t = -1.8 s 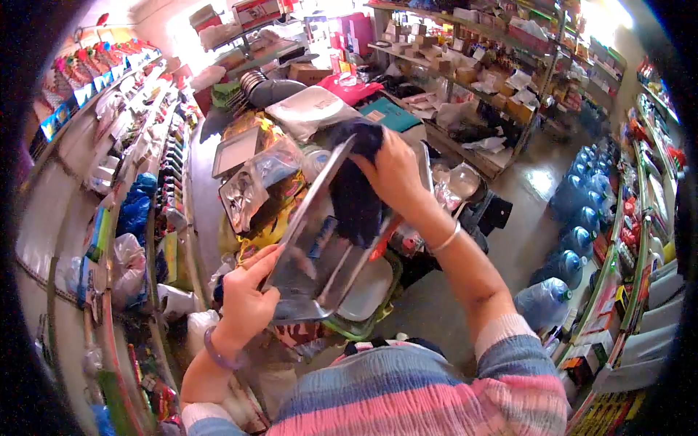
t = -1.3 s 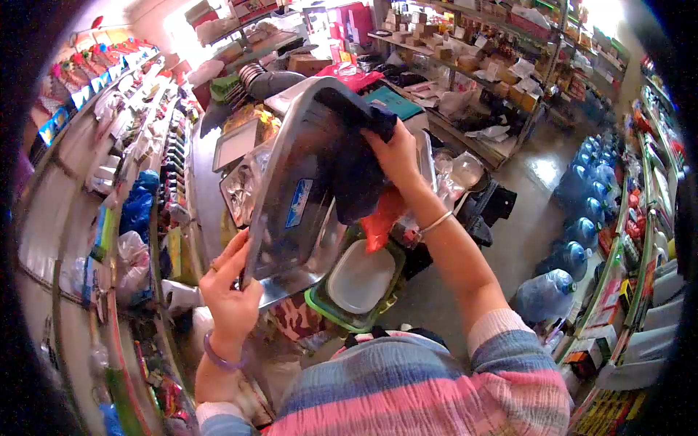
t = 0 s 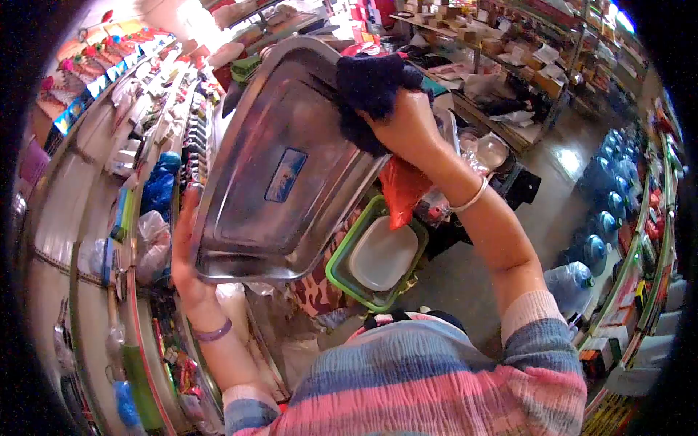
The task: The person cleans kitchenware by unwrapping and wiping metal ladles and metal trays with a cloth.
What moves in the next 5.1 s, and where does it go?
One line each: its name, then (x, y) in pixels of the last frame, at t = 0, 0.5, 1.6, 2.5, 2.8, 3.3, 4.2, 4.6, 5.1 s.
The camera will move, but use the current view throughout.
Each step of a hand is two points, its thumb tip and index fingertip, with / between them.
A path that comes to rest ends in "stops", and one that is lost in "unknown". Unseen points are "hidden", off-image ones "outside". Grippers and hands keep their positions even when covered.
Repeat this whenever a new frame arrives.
narrow steel tray with blue label: (286, 169) (304, 163) (232, 129) (270, 157) (285, 161) (270, 138) (279, 149) (286, 167) (267, 144)
dark blue cloth: (371, 89) (394, 104) (351, 234) (286, 164) (287, 136) (291, 209) (324, 212) (326, 145) (285, 218)
left hand: (189, 267)/(193, 211) (252, 258)/(237, 214) (251, 220)/(220, 196) (262, 255)/(247, 215) (271, 254)/(253, 214) (258, 226)/(248, 210) (245, 211)/(245, 197) (257, 216)/(253, 203) (228, 212)/(238, 208)
right hand: (366, 110)/(372, 94) (370, 102)/(377, 84) (337, 240)/(324, 211) (282, 177)/(272, 151) (301, 158)/(291, 129) (290, 226)/(279, 218) (346, 228)/(352, 224) (327, 129)/(329, 120) (312, 259)/(315, 247)

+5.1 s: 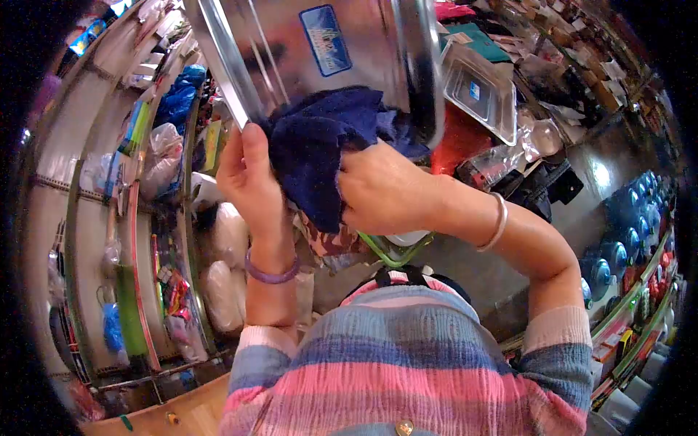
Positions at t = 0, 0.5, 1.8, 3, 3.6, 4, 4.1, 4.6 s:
narrow steel tray with blue label: (322, 49) (328, 60) (384, 65) (334, 57) (348, 96) (312, 73) (324, 80) (344, 60)
dark blue cloth: (325, 147) (374, 219) (331, 69) (411, 183) outside (400, 58) (400, 71) (401, 124)
left hand: (251, 127)/(265, 123) (253, 112)/(263, 104) (334, 164)/(311, 120) (277, 164)/(255, 118) (291, 186)/(276, 149) (276, 197)/(256, 159) (277, 197)/(250, 155) (291, 190)/(215, 138)
right hand: (350, 205)/(356, 191) (402, 228)/(391, 219) (313, 54)/outside (413, 184)/(388, 144) outside (404, 33)/(414, 12) (402, 52)/(405, 29) (396, 107)/(404, 88)

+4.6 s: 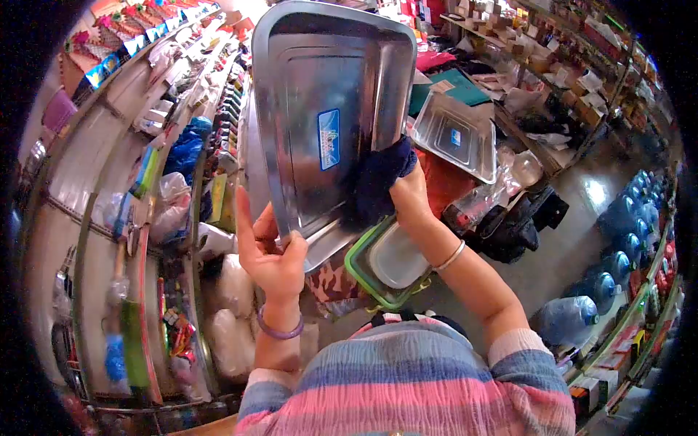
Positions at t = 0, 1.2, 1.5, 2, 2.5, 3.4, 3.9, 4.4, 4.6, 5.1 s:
narrow steel tray with blue label: (329, 133) (303, 148) (298, 149) (277, 128) (289, 168) (295, 136) (287, 161) (305, 141) (245, 133) (210, 183)
dark blue cloth: (382, 178) (410, 144) (411, 112) (319, 229) (337, 92) (287, 221) (368, 141) (318, 292) (342, 255) (270, 271)
left hand: (293, 234)/(236, 192) (220, 274)/(239, 216) (253, 230)/(228, 217) (253, 213)/(253, 198) (246, 236)/(249, 225) (222, 213)/(233, 209) (232, 215)/(225, 205) (235, 197)/(241, 194) (214, 201)/(227, 187) (296, 239)/(309, 216)
right hand: (376, 164)/(383, 147) (405, 153)/(401, 138) (412, 125)/(412, 115) (319, 223)/(309, 212) (313, 171)/(337, 155) (327, 259)/(328, 249) (385, 179)/(387, 173) (339, 290)/(327, 283) (366, 260)/(338, 252) (291, 294)/(253, 279)

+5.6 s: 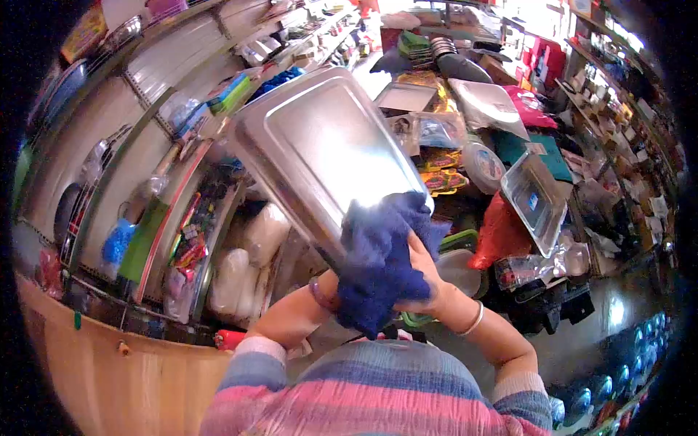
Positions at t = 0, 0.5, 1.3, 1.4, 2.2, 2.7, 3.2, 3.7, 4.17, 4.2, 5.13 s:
narrow steel tray with blue label: (325, 158) (381, 78) (327, 174) (314, 176) (313, 169) (433, 182) (390, 166) (387, 143) (416, 149) (416, 146) (406, 103)
dark blue cloth: (384, 259) (323, 186) (407, 161) (399, 188) (401, 235) (395, 276) (475, 263) (498, 253) (456, 190) (449, 191) (510, 315)
left hand: (387, 242)/(403, 228) (373, 217)/(387, 201) (386, 250)/(400, 237) (385, 244)/(399, 231) (397, 227)/(409, 216) (377, 172)/(356, 147) (330, 143)/(307, 117) (304, 128)/(281, 114) (348, 167)/(335, 143) (349, 166)/(336, 143) (378, 125)/(382, 122)
right hand: (378, 282)/(364, 240) (338, 218)/(319, 159) (397, 161)/(392, 120) (393, 191)/(384, 157) (386, 241)/(383, 221) (430, 215)/(402, 217) (500, 222)/(476, 216) (532, 232)/(513, 216) (441, 205)/(446, 186) (430, 209)/(437, 190) (497, 319)/(496, 302)

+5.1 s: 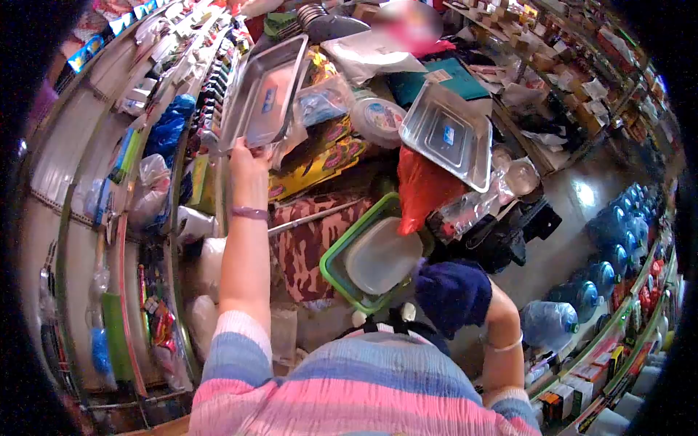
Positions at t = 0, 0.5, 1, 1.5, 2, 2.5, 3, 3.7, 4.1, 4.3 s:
narrow steel tray with blue label: (265, 96) (318, 93) (319, 97) (319, 97) (319, 97) (319, 97) hidden hidden hidden hidden
wide steel tray with blue label: (447, 134) (447, 134) (452, 133) (439, 133) (392, 196) (381, 205) (358, 179) (379, 196) (378, 214) (359, 204)
dark blue cloth: (452, 294) (497, 304) (508, 283) (561, 173) (502, 106) (438, 97) (466, 122) (432, 85) (360, 108) (404, 122)
left hand: (244, 135)/(247, 130) (307, 102)/(310, 103) (418, 131)/(416, 137) (341, 145)/(339, 130) (250, 228)/(239, 195) (305, 207)/(320, 171) (277, 213)/(287, 181) (292, 229)/(300, 197) (292, 245)/(301, 217) (291, 249)/(297, 220)
right hand: (437, 304)/(429, 285) (479, 310)/(481, 295) (496, 293)/(498, 268) (542, 182)/(558, 154) (481, 92)/(479, 52) (412, 122)/(398, 38) (446, 116)/(443, 65) (395, 115)/(393, 59) (364, 148)/(356, 111) (358, 163)/(346, 116)

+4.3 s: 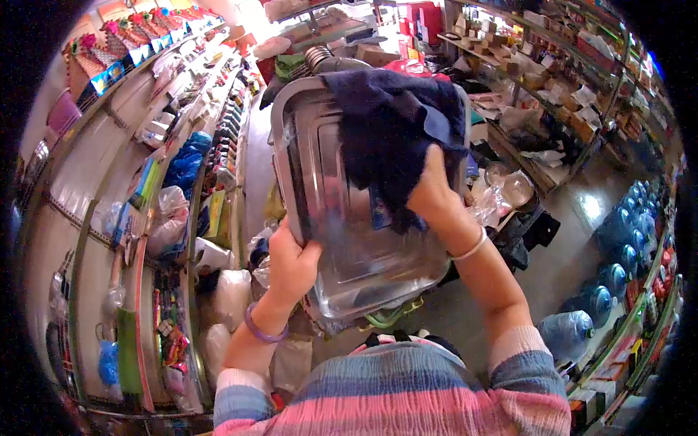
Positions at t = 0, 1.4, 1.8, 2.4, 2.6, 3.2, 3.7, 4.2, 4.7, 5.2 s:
wide steel tray with blue label: (369, 207) (306, 160) (343, 179) (337, 175) (313, 186) (345, 199) (277, 168) (301, 165) (265, 186) (259, 190)
dark blue cloth: (395, 136) (425, 225) (377, 126) (430, 127) (522, 114) (448, 107) (417, 228) (298, 201) (375, 172) (363, 216)
left hand: (315, 240)/(321, 216) (269, 231)/(254, 202) (303, 256)/(295, 227) (293, 255)/(281, 229) (282, 255)/(270, 233) (278, 256)/(273, 230) (239, 227)/(225, 204) (242, 204)/(230, 182) (209, 190)/(200, 175) (204, 185)/(196, 171)
right hand: (365, 169)/(355, 134) (398, 203)/(397, 185) (340, 137)/(347, 98) (406, 124)/(410, 97) (496, 93)/(503, 74) (424, 95)/(409, 79) (422, 237)/(403, 223) (322, 236)/(329, 222) (394, 183)/(391, 167) (366, 218)/(359, 206)

